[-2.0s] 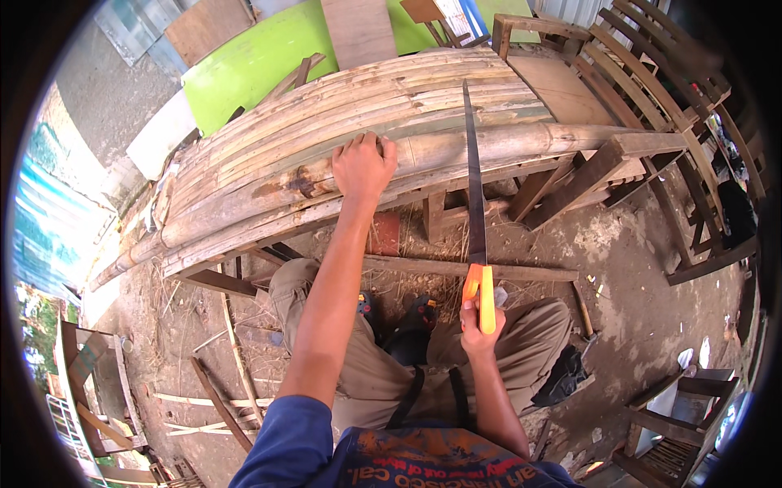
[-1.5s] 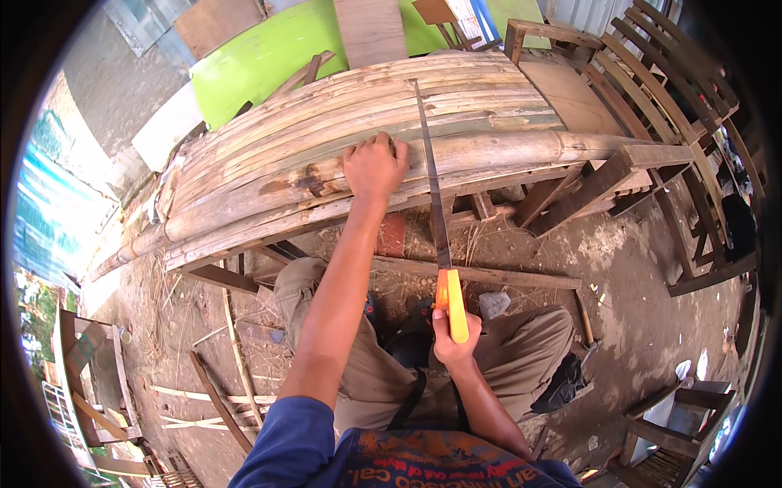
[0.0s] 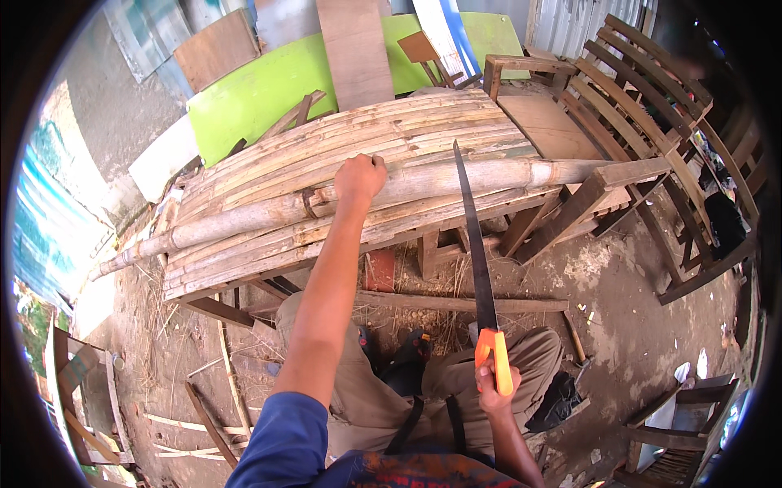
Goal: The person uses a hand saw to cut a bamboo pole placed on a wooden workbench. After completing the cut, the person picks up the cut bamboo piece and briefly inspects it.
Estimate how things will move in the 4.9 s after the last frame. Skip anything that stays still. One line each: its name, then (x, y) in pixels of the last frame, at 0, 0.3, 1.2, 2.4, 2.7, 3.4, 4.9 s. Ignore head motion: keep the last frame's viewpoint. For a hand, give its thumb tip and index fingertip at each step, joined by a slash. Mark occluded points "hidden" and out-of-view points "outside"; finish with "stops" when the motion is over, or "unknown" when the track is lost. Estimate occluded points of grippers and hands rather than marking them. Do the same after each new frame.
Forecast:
hand saw with orange-yellow handle: (480, 274) (470, 277) (476, 284) (445, 240) (419, 220) (433, 280) (412, 181)
left hand: (377, 158)/(368, 171) (376, 152)/(363, 167) (403, 200)/(369, 172) (402, 189)/(376, 188) (403, 181)/(381, 184) (388, 166)/(378, 185) (386, 168)/(375, 187)
right hand: (479, 370)/(480, 375) (463, 359)/(465, 368) (471, 360)/(470, 354) (439, 328)/(442, 336) (418, 291)/(424, 305) (436, 364)/(435, 363) (417, 243)/(420, 261)

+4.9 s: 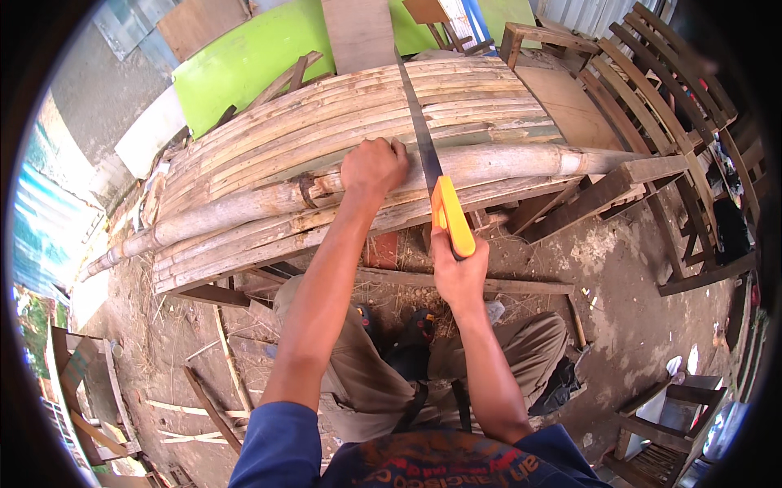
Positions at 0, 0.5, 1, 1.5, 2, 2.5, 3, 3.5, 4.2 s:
hand saw with orange-yellow handle: (430, 162) (431, 164) (440, 195) (441, 230) (426, 202) (434, 218) (446, 200) (437, 214) (478, 247)
long bamboo pole: (321, 187) (324, 186) (324, 198) (323, 198) (319, 197) (322, 201) (321, 203) (320, 205) (320, 182)
left hand: (396, 142)/(383, 163) (396, 146)/(385, 169) (399, 160)/(390, 167) (399, 159)/(387, 174) (392, 158)/(381, 167) (397, 160)/(386, 173) (398, 162)/(390, 173) (397, 162)/(383, 174) (410, 155)/(387, 146)
right hand: (434, 234)/(436, 254) (446, 198)/(452, 226) (436, 276)/(435, 282) (443, 315)/(444, 320) (416, 277)/(420, 287) (430, 297)/(433, 301) (462, 252)/(465, 261) (442, 298)/(444, 300) (464, 357)/(466, 353)

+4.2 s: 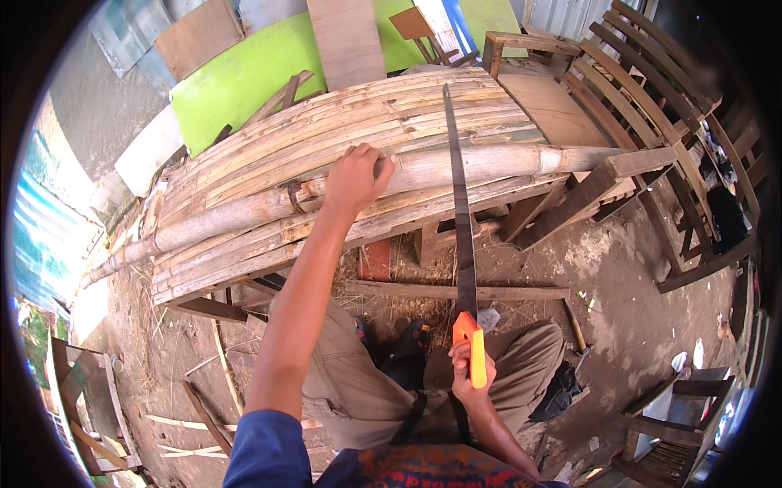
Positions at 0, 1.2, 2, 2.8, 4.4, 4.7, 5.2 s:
hand saw with orange-yellow handle: (464, 250) (467, 262) (417, 255) (417, 212) (423, 238) (414, 240) (406, 186)
left hand: (394, 164)/(374, 157) (408, 193)/(362, 168) (396, 168)/(371, 164) (401, 167)/(371, 162) (377, 160)/(368, 171) (375, 158)/(365, 168) (382, 159)/(370, 168)
right hand: (455, 359)/(457, 356) (462, 351)/(463, 354) (413, 337)/(418, 341) (423, 280)/(425, 299) (428, 312)/(428, 322) (415, 312)/(417, 316) (416, 257)/(419, 269)

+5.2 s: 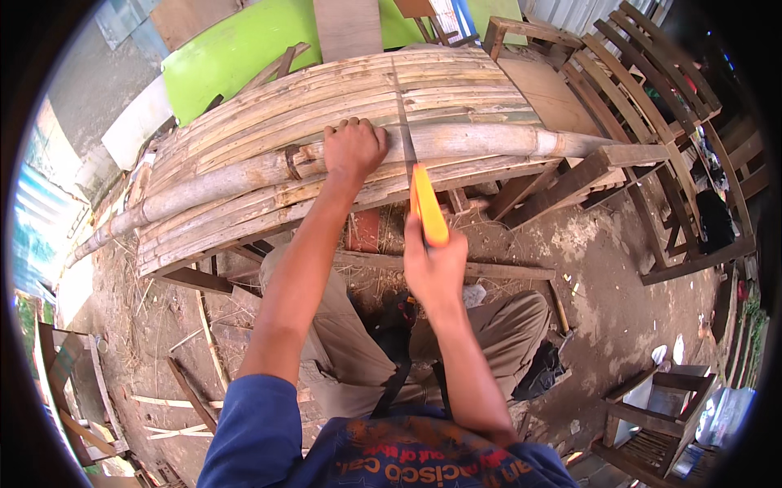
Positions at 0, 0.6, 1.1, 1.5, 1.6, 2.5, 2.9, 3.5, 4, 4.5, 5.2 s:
hand saw with orange-yellow handle: (411, 152) (415, 149) (463, 236) (469, 286) (465, 284) (482, 235) (475, 220) (490, 211) (448, 194) (471, 221) (472, 249)
long bamboo pole: (307, 159) (311, 156) (309, 159) (306, 153) (295, 155) (307, 145) (314, 143) (309, 131) (261, 146) (301, 153) (296, 158)
left hand: (383, 127)/(370, 136) (378, 123)/(364, 129) (406, 156)/(376, 127) (400, 167)/(371, 130) (393, 166)/(371, 129) (281, 160)/(262, 120) (257, 179)/(240, 149) (247, 167)/(231, 136) (209, 191)/(196, 159) (227, 208)/(212, 176) (236, 210)/(218, 180)
right hand: (417, 224)/(418, 236) (413, 196)/(417, 212) (452, 331)/(455, 334) (465, 358)/(470, 364) (466, 363)/(471, 367) (478, 317)/(480, 322) (469, 300)/(471, 309) (484, 291)/(484, 289) (459, 281)/(461, 287) (467, 297)/(467, 303) (469, 325)/(471, 329)

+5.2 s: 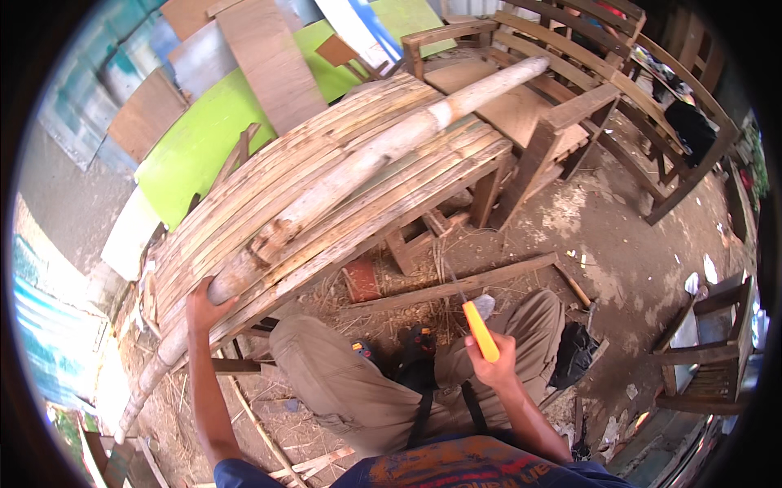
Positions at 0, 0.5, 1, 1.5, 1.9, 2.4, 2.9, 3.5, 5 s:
hand saw with orange-yellow handle: (448, 268) (437, 267) (416, 287) (397, 272) (402, 268) (414, 264) (418, 258) (410, 254) (373, 207)
long bamboo pole: (274, 237) (278, 249) (283, 262) (271, 267) (274, 256) (274, 239) (285, 234) (289, 235) (282, 241)
left hand: (236, 297)/(213, 274) (240, 304)/(216, 281) (237, 316)/(217, 287) (229, 319)/(211, 293) (233, 310)/(211, 287) (233, 299)/(212, 273) (243, 294)/(222, 270) (290, 245)/(265, 224) (332, 177)/(332, 198)
right hand: (468, 339)/(473, 342) (456, 360)/(460, 361) (435, 349)/(440, 347) (432, 347)/(436, 345) (434, 343)/(438, 342) (437, 340)/(441, 338) (441, 340)/(446, 340) (439, 333)/(444, 334) (413, 272)/(423, 285)

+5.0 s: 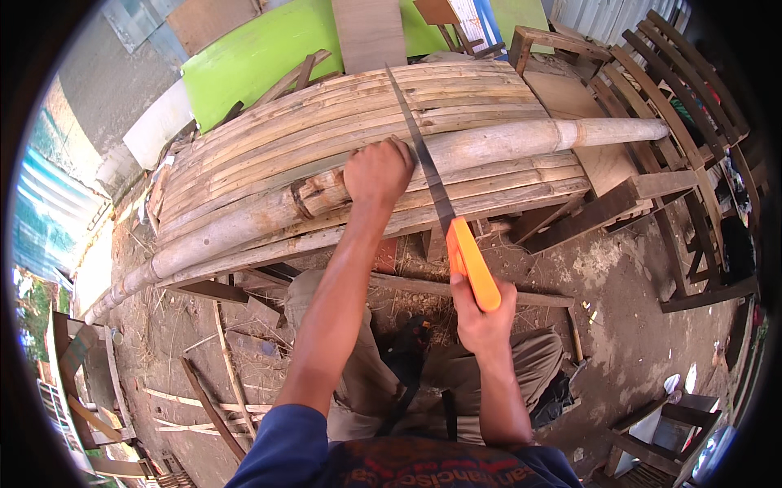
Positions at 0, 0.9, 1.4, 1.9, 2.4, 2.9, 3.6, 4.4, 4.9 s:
hand saw with orange-yellow handle: (441, 199) (443, 187) (459, 241) (457, 243) (443, 164) (479, 254) (511, 288) (505, 268) (497, 253)
long bamboo pole: (321, 193) (329, 190) (328, 196) (325, 188) (324, 186) (321, 186) (298, 195) (344, 176) (345, 172)
left hand: (403, 144)/(392, 165) (408, 142)/(397, 163) (403, 144)/(395, 166) (398, 139)/(389, 162) (400, 136)/(390, 158) (405, 138)/(388, 155) (410, 191)/(394, 156) (413, 187)/(392, 158) (419, 172)/(390, 143)
right hand: (456, 286)/(460, 303) (449, 268)/(455, 276) (467, 326)/(469, 336) (466, 333)/(468, 337) (471, 213)/(476, 238) (461, 348)/(461, 351) (484, 377)/(487, 378) (469, 376)/(473, 358) (477, 347)/(481, 347)

